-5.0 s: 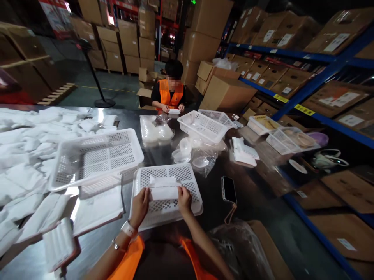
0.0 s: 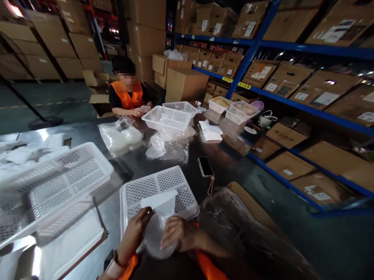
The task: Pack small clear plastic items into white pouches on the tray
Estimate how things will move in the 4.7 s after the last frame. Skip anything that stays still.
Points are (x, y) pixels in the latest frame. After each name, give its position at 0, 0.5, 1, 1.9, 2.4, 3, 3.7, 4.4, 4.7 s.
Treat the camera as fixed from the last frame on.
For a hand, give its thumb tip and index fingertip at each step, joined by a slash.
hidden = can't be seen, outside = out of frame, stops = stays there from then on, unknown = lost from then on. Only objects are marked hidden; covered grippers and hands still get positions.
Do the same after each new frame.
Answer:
white pouch: (160, 204) (158, 191) (161, 195) (159, 197) (163, 198) (162, 201) (160, 187) stops
left hand: (145, 219)/(156, 214) (159, 226)/(174, 212) (152, 215)/(147, 210) (149, 217)/(141, 208) (142, 226)/(147, 221) (149, 207)/(164, 206) (151, 204)/(156, 204) (147, 189)/(149, 196) (146, 192)/(149, 198)

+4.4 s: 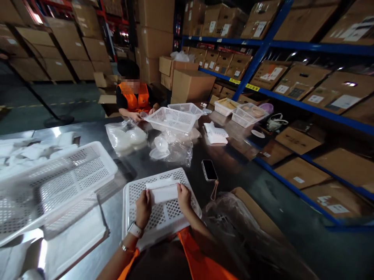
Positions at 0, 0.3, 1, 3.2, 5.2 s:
white pouch: hidden hidden hidden (131, 191) (162, 195)
left hand: (149, 191)/(150, 198) (148, 194)/(150, 199) (147, 187)/(148, 187) (124, 197)/(127, 191) (153, 216)/(149, 213)
right hand: (178, 183)/(176, 191) (177, 184)/(175, 187) (177, 186)/(176, 181) (176, 162)/(178, 158) (156, 217)/(156, 217)

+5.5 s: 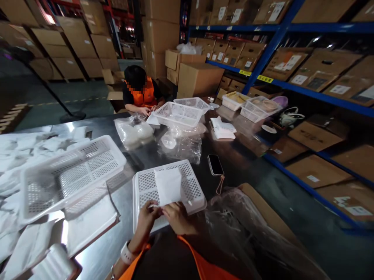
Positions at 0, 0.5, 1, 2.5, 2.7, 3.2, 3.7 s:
left hand: (161, 205)/(156, 204) (161, 205)/(154, 203) (156, 206)/(157, 212) (161, 187)/(162, 192) (155, 183)/(156, 191) (155, 182)/(156, 189) unknown
right hand: (163, 211)/(162, 212) (173, 206)/(172, 210) (218, 193)/(217, 190) (183, 184)/(183, 191) (185, 181)/(184, 188) (183, 181)/(182, 186) (183, 181)/(183, 176)

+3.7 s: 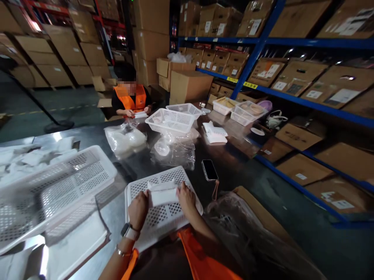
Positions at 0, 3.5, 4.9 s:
right hand: (177, 189)/(178, 184) (166, 233)/(162, 240) (156, 214)/(156, 214)

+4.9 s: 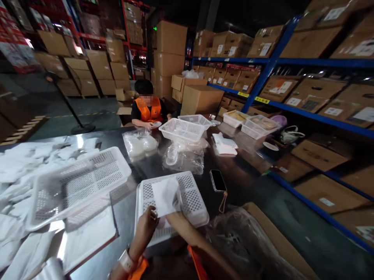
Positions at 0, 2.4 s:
left hand: (158, 215)/(157, 209) (153, 210)/(169, 204)
right hand: (164, 216)/(163, 217) (222, 203)/(222, 197)

